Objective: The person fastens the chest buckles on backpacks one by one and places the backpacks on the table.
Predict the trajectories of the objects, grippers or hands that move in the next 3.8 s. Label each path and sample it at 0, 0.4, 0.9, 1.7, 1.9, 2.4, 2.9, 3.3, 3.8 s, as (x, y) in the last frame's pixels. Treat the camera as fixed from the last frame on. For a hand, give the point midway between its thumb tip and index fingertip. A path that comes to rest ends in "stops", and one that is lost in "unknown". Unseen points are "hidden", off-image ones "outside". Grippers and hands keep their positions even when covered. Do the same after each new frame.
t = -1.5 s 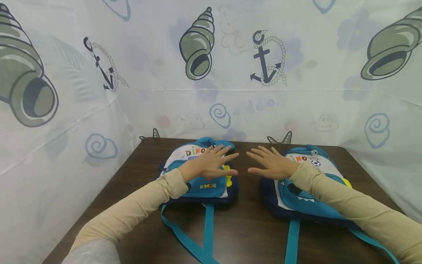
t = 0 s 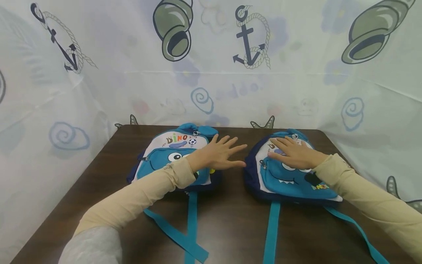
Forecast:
larger blue dinosaur backpack: (290, 168) (290, 168) (290, 168) (287, 164) (288, 163) (290, 158) (292, 159) stops
right hand: (265, 147) (287, 155) (292, 171) (293, 170) (293, 169) (291, 166) (294, 162) stops

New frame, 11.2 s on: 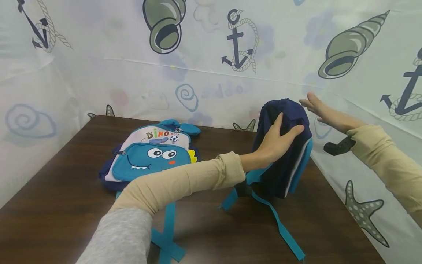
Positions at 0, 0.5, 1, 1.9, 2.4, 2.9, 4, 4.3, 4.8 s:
larger blue dinosaur backpack: (282, 148) (284, 149) (284, 150) (285, 150) (285, 151) hidden (294, 157) (297, 157) (300, 158)
left hand: (286, 118) (287, 118) (271, 113) (253, 130) (251, 146) unknown
right hand: (298, 97) (274, 94) (270, 99) (274, 99) (275, 101) unknown

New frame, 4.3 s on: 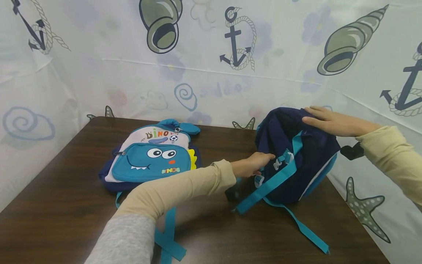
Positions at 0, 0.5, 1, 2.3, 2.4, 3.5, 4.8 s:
larger blue dinosaur backpack: (296, 155) (300, 155) (302, 156) (279, 160) (275, 160) (255, 162) (257, 162)
left hand: (266, 156) (268, 158) (272, 164) (256, 165) unknown
right hand: (297, 114) (305, 116) (315, 117) (300, 143) (297, 145) (280, 160) (250, 171)

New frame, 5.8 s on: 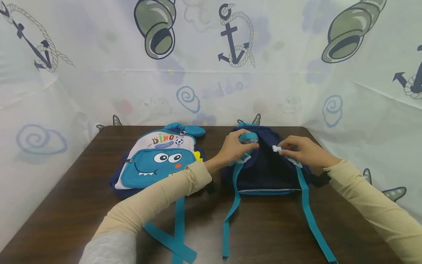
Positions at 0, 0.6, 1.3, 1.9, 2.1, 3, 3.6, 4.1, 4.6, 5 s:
smaller blue dinosaur backpack: (160, 161) (160, 161) (160, 161) (160, 161) (160, 161) (160, 161) (160, 161) (160, 161) (160, 161) (171, 164)
left hand: (250, 143) (252, 144) (259, 146) (264, 147) (263, 145) (228, 144) (138, 152) (116, 165) (111, 166) (121, 165)
right hand: (273, 151) (277, 147) (269, 150) (267, 152) (265, 153) (247, 150) (200, 145) (155, 150) (139, 169) (144, 170)

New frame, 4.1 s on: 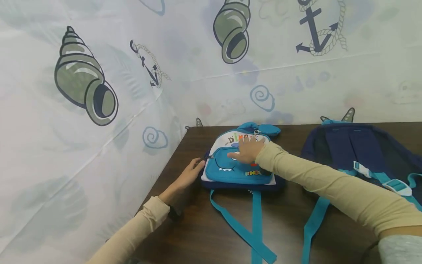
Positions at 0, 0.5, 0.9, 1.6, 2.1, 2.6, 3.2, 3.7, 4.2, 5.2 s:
smaller blue dinosaur backpack: (241, 159) (241, 159) (246, 161) (249, 161) (246, 161) (252, 156) (257, 149) (255, 144) (255, 140) (263, 142)
left hand: (198, 159) (194, 160) (202, 160) (203, 153) (203, 141) (213, 128) (234, 114) (243, 105) (253, 99) (258, 106)
right hand: (230, 148) (216, 164) (220, 165) (218, 161) (220, 152) (229, 144) (239, 133) (243, 127) (252, 125) (268, 90)

